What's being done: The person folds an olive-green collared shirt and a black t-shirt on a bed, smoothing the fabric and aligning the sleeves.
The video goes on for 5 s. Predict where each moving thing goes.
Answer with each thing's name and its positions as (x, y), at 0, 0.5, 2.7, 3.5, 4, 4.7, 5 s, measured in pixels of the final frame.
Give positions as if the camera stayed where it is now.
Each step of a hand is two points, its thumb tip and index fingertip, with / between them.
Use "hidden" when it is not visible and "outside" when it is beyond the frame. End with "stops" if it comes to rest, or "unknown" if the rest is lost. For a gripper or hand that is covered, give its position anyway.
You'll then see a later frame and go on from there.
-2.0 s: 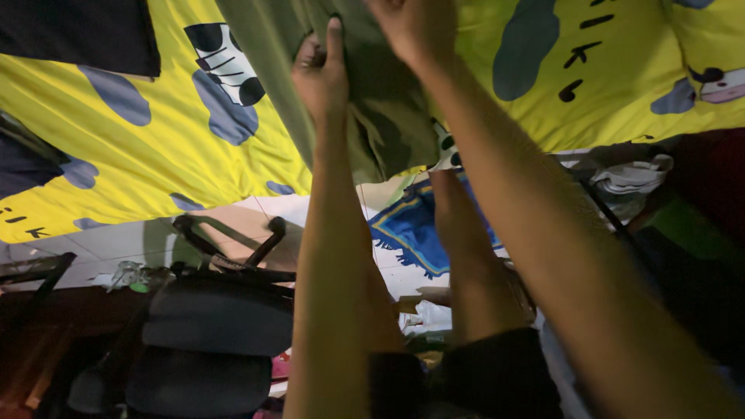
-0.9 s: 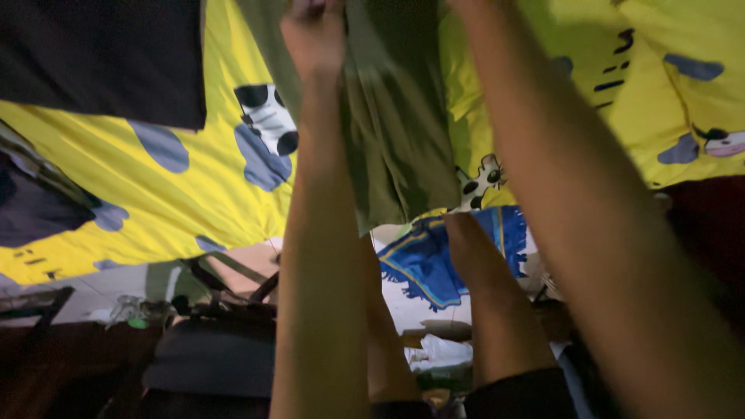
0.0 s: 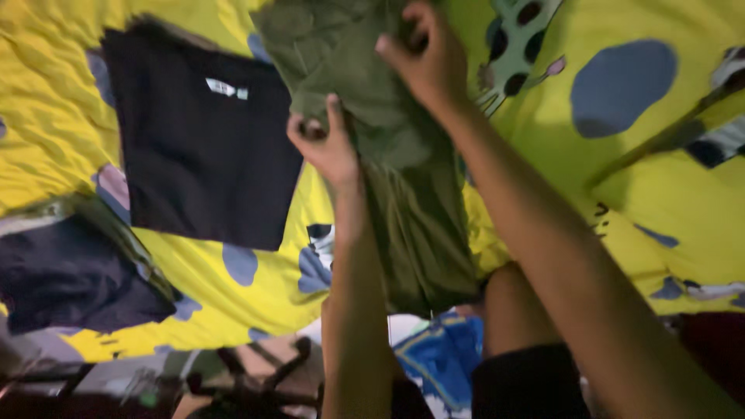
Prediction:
olive-green collared shirt: (396, 157) (389, 145) (414, 208) (404, 258) (404, 274) (406, 293) (406, 267)
left hand: (332, 102)/(303, 109) (317, 93)/(275, 94) (411, 171)/(390, 157) (417, 331)/(406, 303) (380, 337)/(390, 331) (381, 381)/(384, 371) (390, 257)/(392, 244)
right hand: (385, 41)/(414, 27) (390, 11)/(419, 29) (427, 119)/(437, 117) (429, 294)/(441, 271) (462, 317)/(447, 300) (448, 348)/(440, 334) (428, 244)/(429, 225)

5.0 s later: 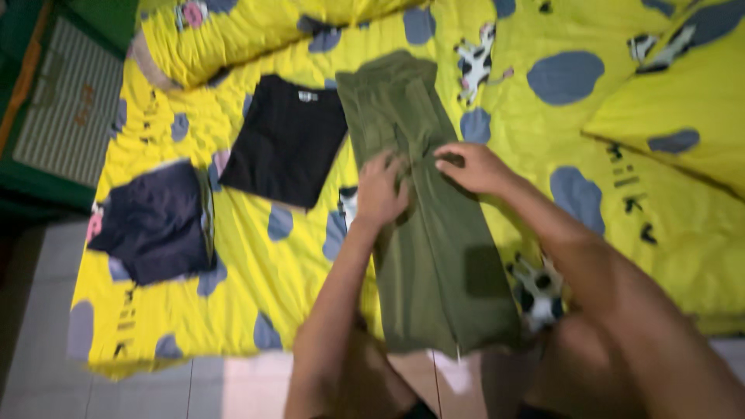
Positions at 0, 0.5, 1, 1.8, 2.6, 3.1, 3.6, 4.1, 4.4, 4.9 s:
olive-green collared shirt: (425, 209) (422, 185) (417, 172) (417, 193) (424, 203) (423, 212) (423, 214) (425, 221) stops
left hand: (405, 182)/(404, 159) (381, 96)/(378, 93) (377, 95)/(372, 78) (369, 174)/(357, 180) (415, 263)/(415, 230) (423, 340)/(441, 303) (400, 338)/(434, 317) (404, 351)/(423, 338) (409, 353)/(411, 337) (371, 296)/(369, 291)
right hand: (438, 168)/(438, 156) (392, 104)/(400, 90) (400, 96)/(404, 77) (456, 158)/(470, 165) (452, 255)/(447, 223) (502, 333)/(460, 310) (521, 329)/(460, 331) (523, 341)/(461, 321) (520, 345)/(463, 331) (506, 282)/(494, 274)

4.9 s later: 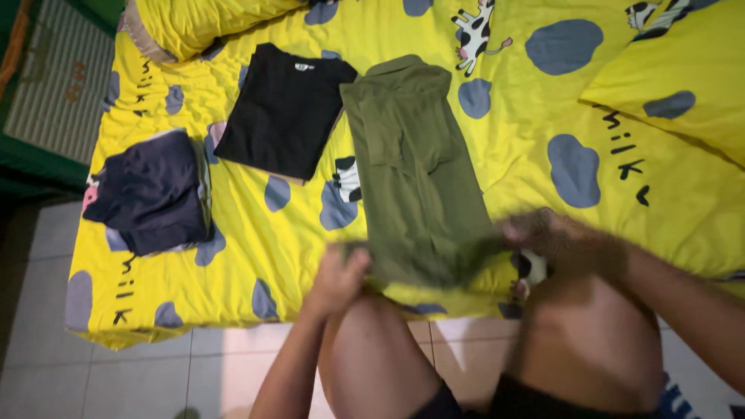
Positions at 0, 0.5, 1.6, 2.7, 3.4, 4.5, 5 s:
olive-green collared shirt: (417, 180) (411, 139) stops
folded stack with black t-shirt: (283, 114) (283, 114) (283, 114) (283, 114) (284, 118) (305, 165) (305, 165)
left hand: (367, 254)/(364, 250) (355, 77)/(351, 81) (388, 111)/(373, 89) (341, 176)/(316, 182) (285, 151)/(296, 171) (259, 214)/(271, 225) (263, 220)/(260, 239)
right hand: (501, 235)/(489, 231) (431, 64)/(444, 72) (398, 105)/(409, 79) (419, 200)/(433, 158) (416, 223)/(433, 158) (356, 223)/(344, 207) (356, 211)/(351, 206)

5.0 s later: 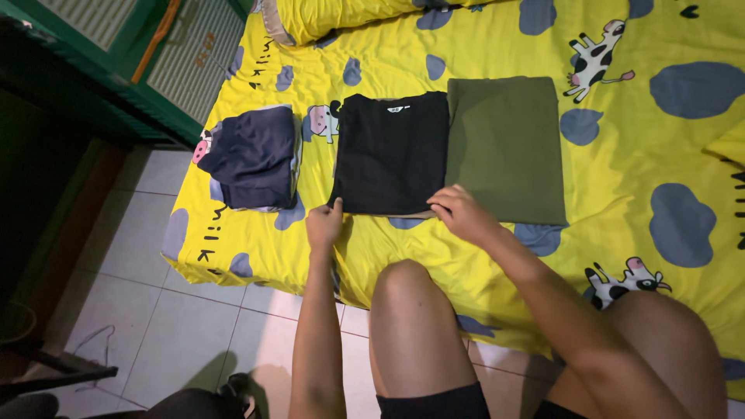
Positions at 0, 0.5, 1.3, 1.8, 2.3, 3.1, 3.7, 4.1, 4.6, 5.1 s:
olive-green collared shirt: (504, 149) (504, 149) (504, 149) (510, 150) (517, 150) (528, 87) (500, 119) outside (399, 150) (397, 146)
left hand: (340, 198)/(332, 215) (395, 137)/(383, 114) (398, 141)/(392, 131) (464, 202)/(475, 211) (473, 171)/(478, 172) (587, 158)/(558, 143) (416, 34)/(406, 40) outside (350, 208)/(355, 190) (345, 208)/(351, 197)
right hand: (433, 209)/(429, 203) (402, 162)/(404, 136) (472, 231)/(475, 180) (493, 214)/(491, 200) (491, 196)/(494, 165) (555, 21)/(581, 27) outside outside (431, 200)/(428, 202) (427, 209)/(439, 223)

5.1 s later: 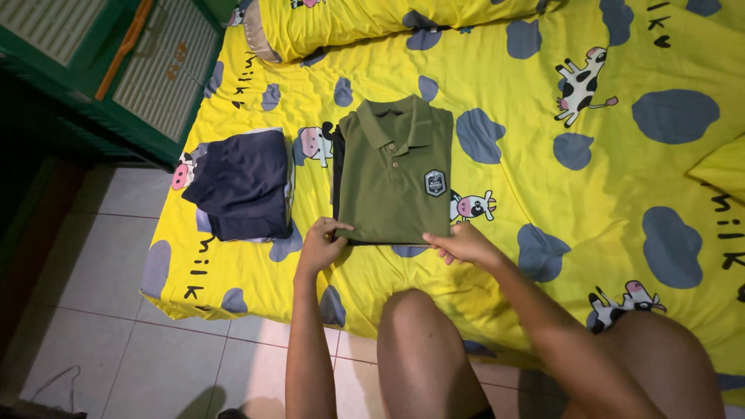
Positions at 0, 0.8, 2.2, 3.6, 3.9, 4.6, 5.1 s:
olive-green collared shirt: (395, 172) (397, 175) (409, 185) stops
left hand: (342, 237)/(348, 225) (360, 186)/(339, 168) (392, 188)/(380, 174) unknown
right hand: (428, 236)/(439, 248) (418, 198)/(438, 186) (383, 181)/(398, 166) unknown

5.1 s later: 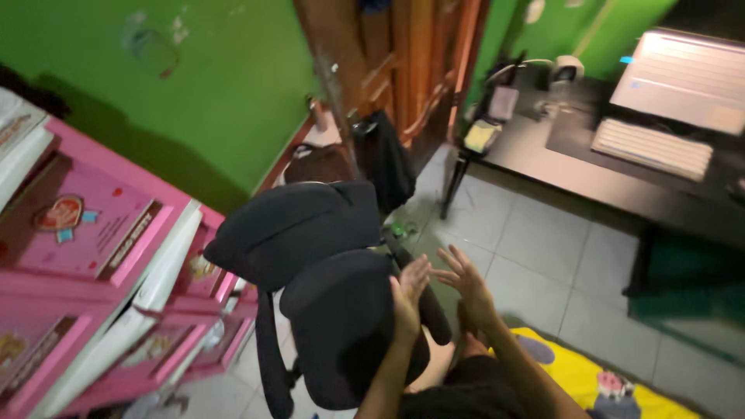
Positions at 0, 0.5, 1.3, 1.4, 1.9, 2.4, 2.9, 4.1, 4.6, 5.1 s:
loose black garment: (384, 161) (384, 161) (377, 169) (377, 170) (389, 159) (428, 241) (462, 372) outside outside outside
left hand: (390, 277)/(418, 260) (401, 213)/(404, 200) (399, 160)/(387, 161) (400, 155)/(388, 156) (406, 164)/(398, 163) (461, 215)/(449, 224) (534, 368)/(525, 366) outside outside outside
right hand: (471, 267)/(450, 247) (450, 179)/(433, 172) (377, 117)/(376, 109) (376, 119)/(375, 116) (398, 111)/(398, 112) (437, 189)/(437, 195) (486, 375)/(487, 383) outside outside outside

